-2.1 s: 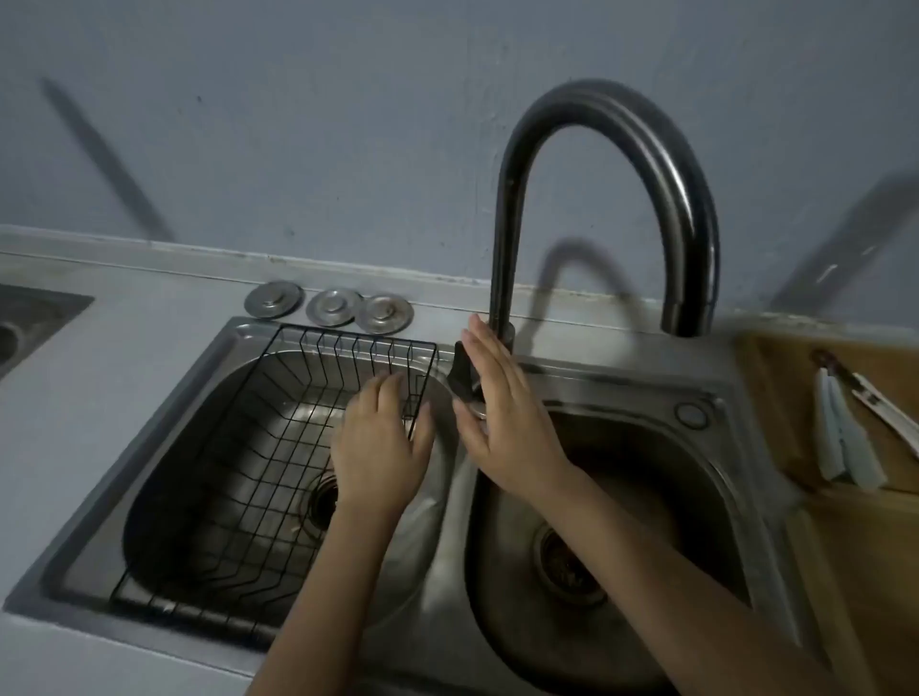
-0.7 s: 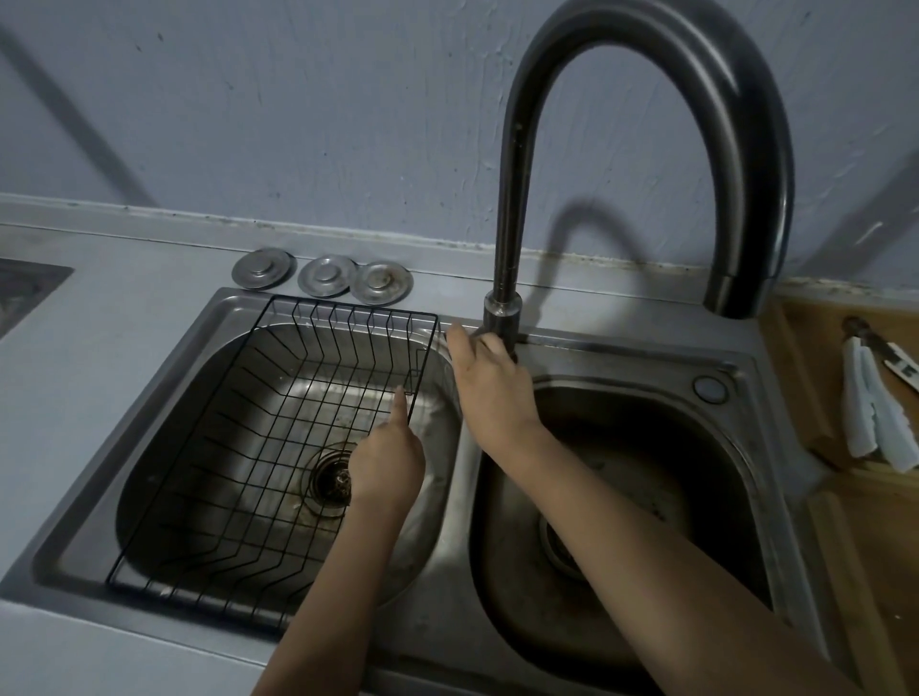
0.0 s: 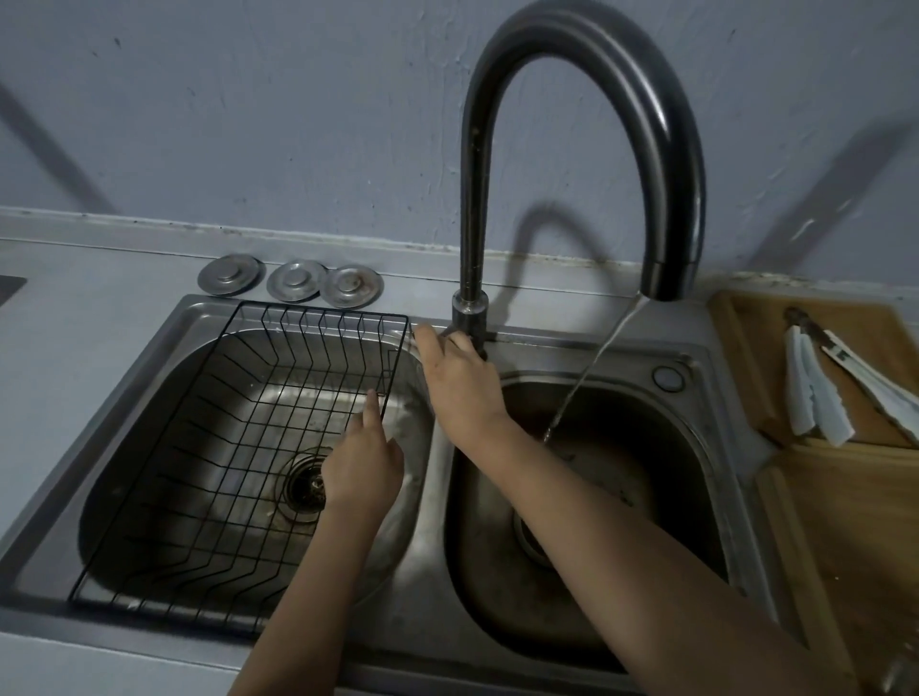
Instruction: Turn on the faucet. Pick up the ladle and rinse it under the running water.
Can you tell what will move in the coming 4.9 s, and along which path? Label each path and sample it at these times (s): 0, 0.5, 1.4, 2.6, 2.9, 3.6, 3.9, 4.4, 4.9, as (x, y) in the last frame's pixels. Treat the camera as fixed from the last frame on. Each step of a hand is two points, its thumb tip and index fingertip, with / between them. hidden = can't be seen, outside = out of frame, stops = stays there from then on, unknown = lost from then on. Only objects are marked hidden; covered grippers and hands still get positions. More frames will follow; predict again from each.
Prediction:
twisted metal bar spoon (ladle): hidden outside outside outside outside (661, 462) (687, 476) (699, 484) (699, 487)
left hand: (393, 437)/(367, 385) (486, 469)/(475, 454) (802, 551)/(816, 563) (812, 570)/(848, 572) (814, 506)/(832, 478) (591, 420)/(602, 413) (601, 448)/(607, 440) (551, 427)/(617, 453) (539, 419)/(612, 454)
right hand: (440, 381)/(426, 339) (533, 493)/(502, 469) outside outside (906, 476)/(908, 510) (640, 460)/(626, 464) (658, 467)/(643, 461) (675, 464)/(654, 468) (668, 473)/(648, 469)

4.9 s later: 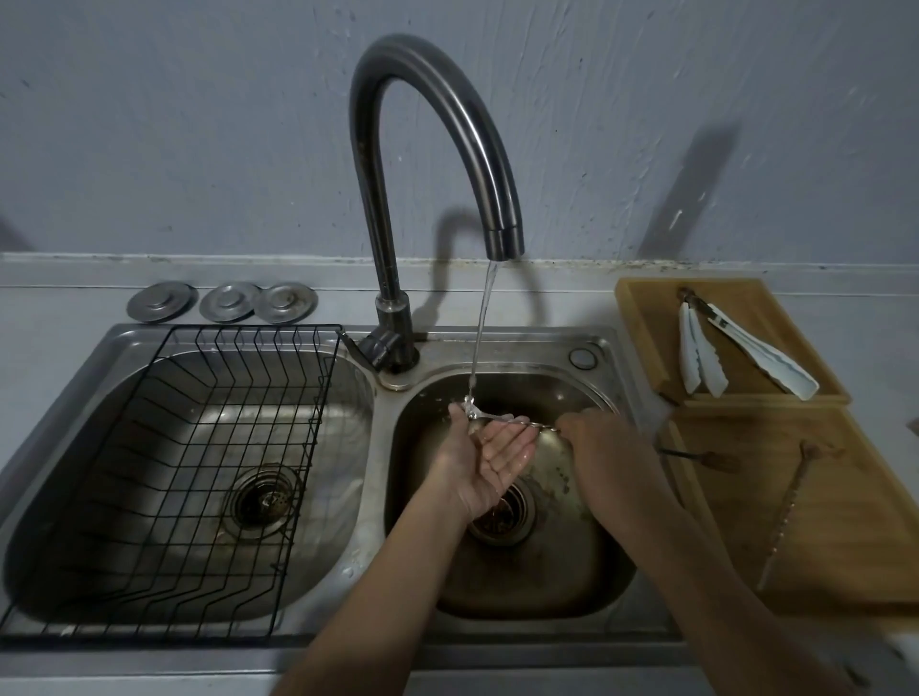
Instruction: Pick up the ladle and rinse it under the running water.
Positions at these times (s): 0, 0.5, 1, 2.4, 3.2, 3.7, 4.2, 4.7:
twisted metal bar spoon (ladle): (592, 436) (592, 433) (586, 451) (575, 433) (585, 436) (579, 438) (571, 435) (519, 439)
left hand: (460, 400)/(524, 421) (462, 400)/(518, 420) (512, 416)/(535, 423) (490, 419)/(496, 412) (472, 417)/(507, 411) (469, 414)/(499, 414) (446, 388)/(448, 375) (479, 355)/(495, 348)
right hand: (568, 429)/(554, 430) (577, 432)/(563, 438) (558, 454)/(549, 440) (558, 447)/(562, 450) (574, 446)/(576, 454) (572, 469)/(567, 471) (566, 438)/(552, 444) (513, 440)/(518, 458)

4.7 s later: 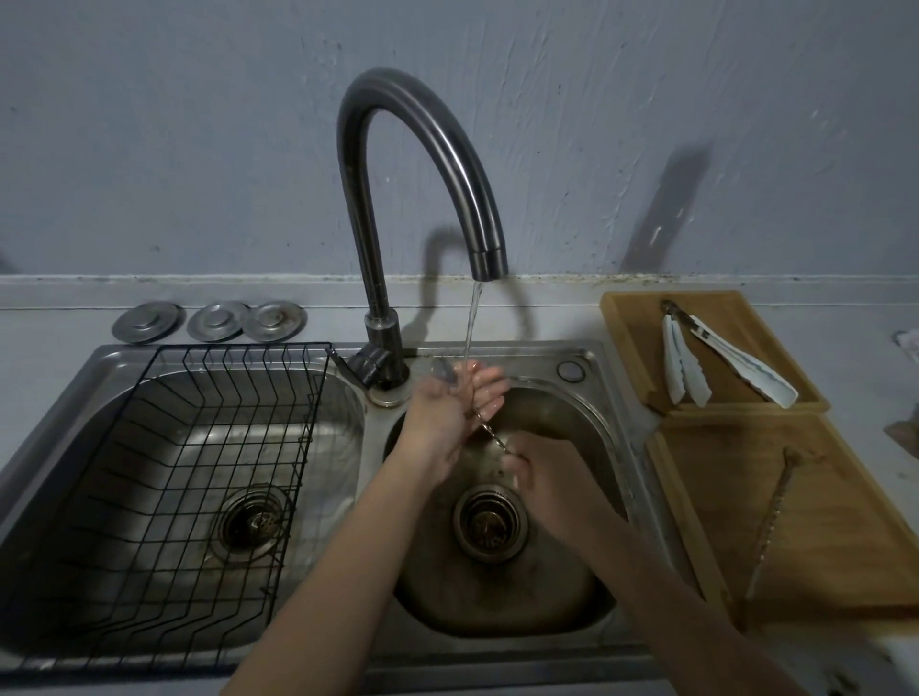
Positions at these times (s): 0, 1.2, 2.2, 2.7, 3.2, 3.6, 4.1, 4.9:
twisted metal bar spoon (ladle): (510, 453) (509, 375) (558, 425) (559, 431) (581, 431) (578, 427) (570, 429) (562, 426)
left hand: (469, 371)/(483, 364) (460, 415)/(470, 386) (480, 428)/(493, 425) (450, 428)/(474, 428) (482, 425)/(503, 432) (467, 427)/(494, 430) (458, 425)/(487, 423) (477, 428)/(478, 405)
right hand: (504, 455)/(508, 473) (492, 366)/(489, 369) (569, 406)/(566, 408) (566, 412)/(564, 415) (592, 410)/(587, 414) (586, 407)/(580, 405) (575, 415)/(575, 405) (560, 411)/(559, 408)

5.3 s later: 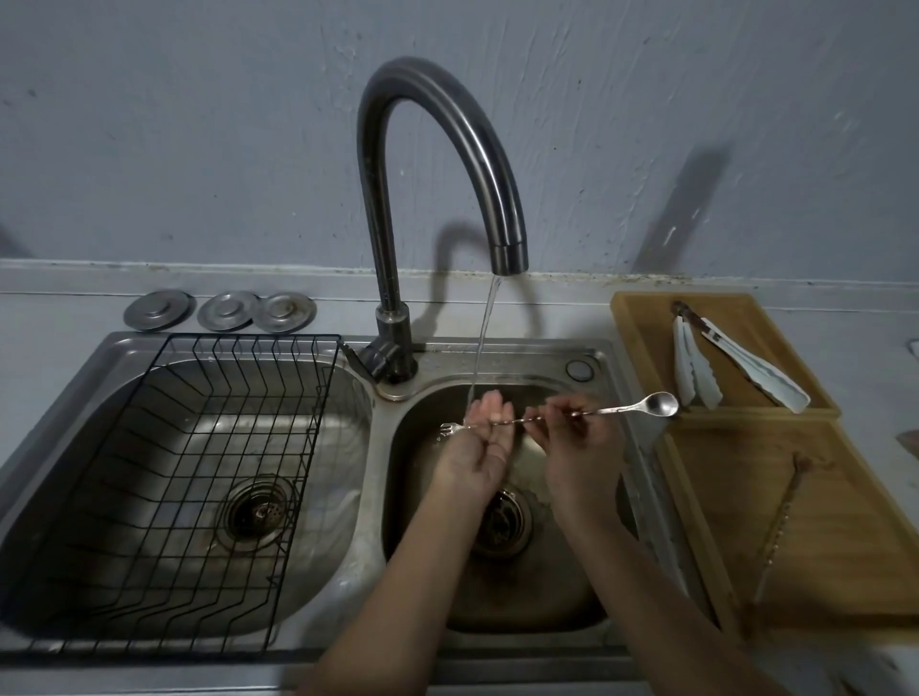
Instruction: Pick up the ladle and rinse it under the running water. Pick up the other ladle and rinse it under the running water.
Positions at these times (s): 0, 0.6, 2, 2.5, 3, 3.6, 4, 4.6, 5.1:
twisted metal bar spoon (ladle): (554, 416) (469, 393) (496, 489) (468, 501) (461, 539) (435, 539) stops
twisted metal bar spoon (ladle): (777, 531) (777, 531) (777, 531) (779, 503) (613, 443) (545, 470) (577, 460) (576, 460) (562, 462)
left hand: (482, 417)/(485, 396) (457, 432)/(481, 443) (461, 475)/(457, 477) (449, 487)/(441, 490) (446, 504)/(437, 495) (482, 441)/(487, 427) (499, 428)/(509, 422) (466, 417)/(486, 413) (470, 428)/(488, 411)
right hand: (544, 407)/(542, 402) (459, 375)/(455, 374) (722, 498)/(762, 483) (757, 467)/(783, 436) (589, 445)/(557, 406) (506, 470)/(498, 447) (542, 457)/(521, 439) (542, 446)/(520, 436) (531, 453)/(510, 443)

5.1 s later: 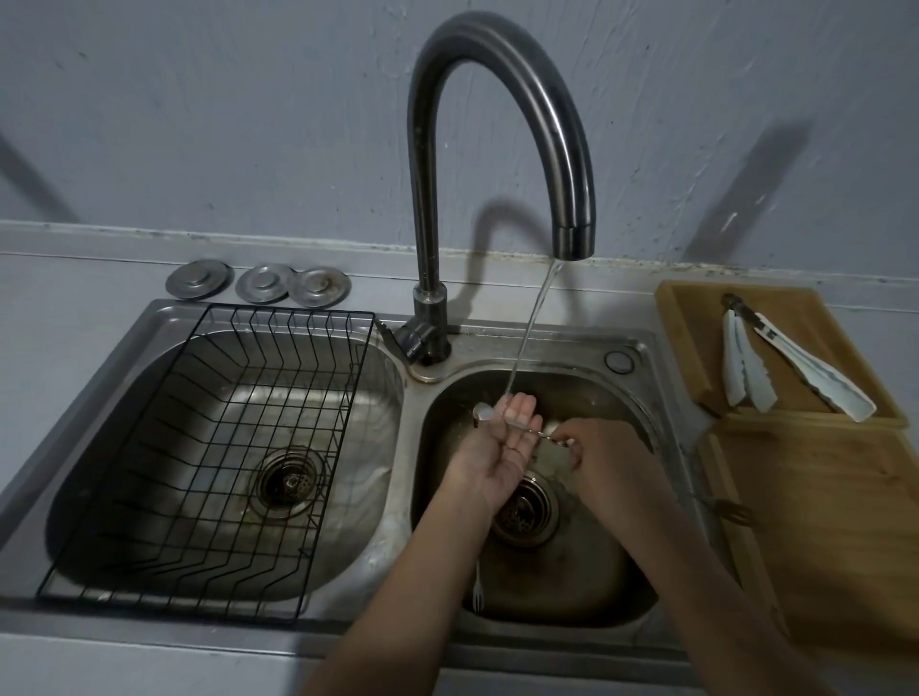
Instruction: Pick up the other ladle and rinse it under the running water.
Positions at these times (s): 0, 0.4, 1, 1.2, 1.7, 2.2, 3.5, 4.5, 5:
twisted metal bar spoon (ladle): (603, 459) (593, 467) (612, 466) (609, 457) (608, 464) (534, 440) (560, 368) (611, 434) (623, 430)
left hand: (505, 416)/(525, 399) (468, 405)/(516, 399) (483, 398)/(514, 394) (471, 410)/(515, 400) (478, 411)/(513, 406) (499, 350)/(524, 354) (436, 343)/(457, 334) (524, 415)/(530, 413) (527, 418)/(538, 415)
right hand: (571, 447)/(548, 435) (557, 459)/(535, 426) (587, 451)/(556, 438) (588, 448)/(560, 427) (574, 453)/(552, 421) (528, 449)/(514, 439) (567, 349)/(558, 351) (626, 417)/(623, 410) (643, 415)/(637, 409)

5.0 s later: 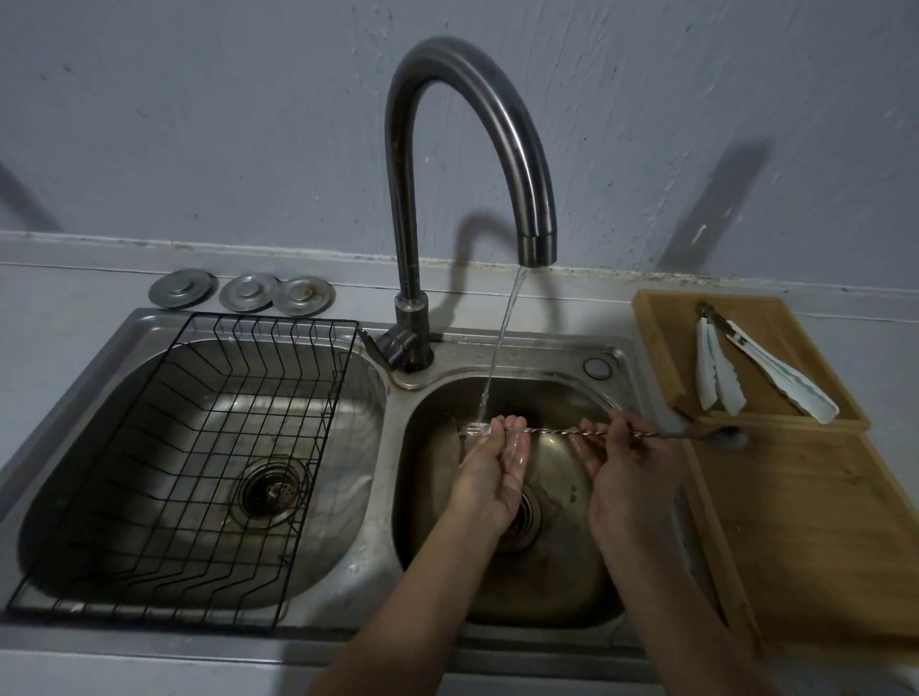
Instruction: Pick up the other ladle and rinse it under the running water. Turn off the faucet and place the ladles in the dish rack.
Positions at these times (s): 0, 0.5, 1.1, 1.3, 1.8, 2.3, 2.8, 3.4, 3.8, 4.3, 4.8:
twisted metal bar spoon (ladle): (597, 432) (596, 428) (596, 430) (591, 432) (580, 433) (593, 435) (598, 426) (493, 380) (495, 369) (488, 374) (520, 393)
left hand: (506, 422)/(516, 419) (479, 408)/(510, 409) (488, 414)/(510, 412) (503, 419)/(508, 406) (457, 415)/(493, 410) (445, 414)/(485, 409) (497, 422)/(505, 446) (472, 461)/(487, 473) (374, 368)/(341, 340) (382, 335)/(372, 327) (395, 355)/(365, 325)
right hand: (615, 417)/(609, 411) (616, 412)/(609, 405) (609, 417)/(600, 411) (604, 425)/(598, 417) (592, 426)/(590, 419) (618, 425)/(613, 420) (610, 412)/(612, 407) (489, 375)/(480, 365) (492, 367)/(481, 361) (483, 372)/(474, 351) (515, 390)/(507, 370)

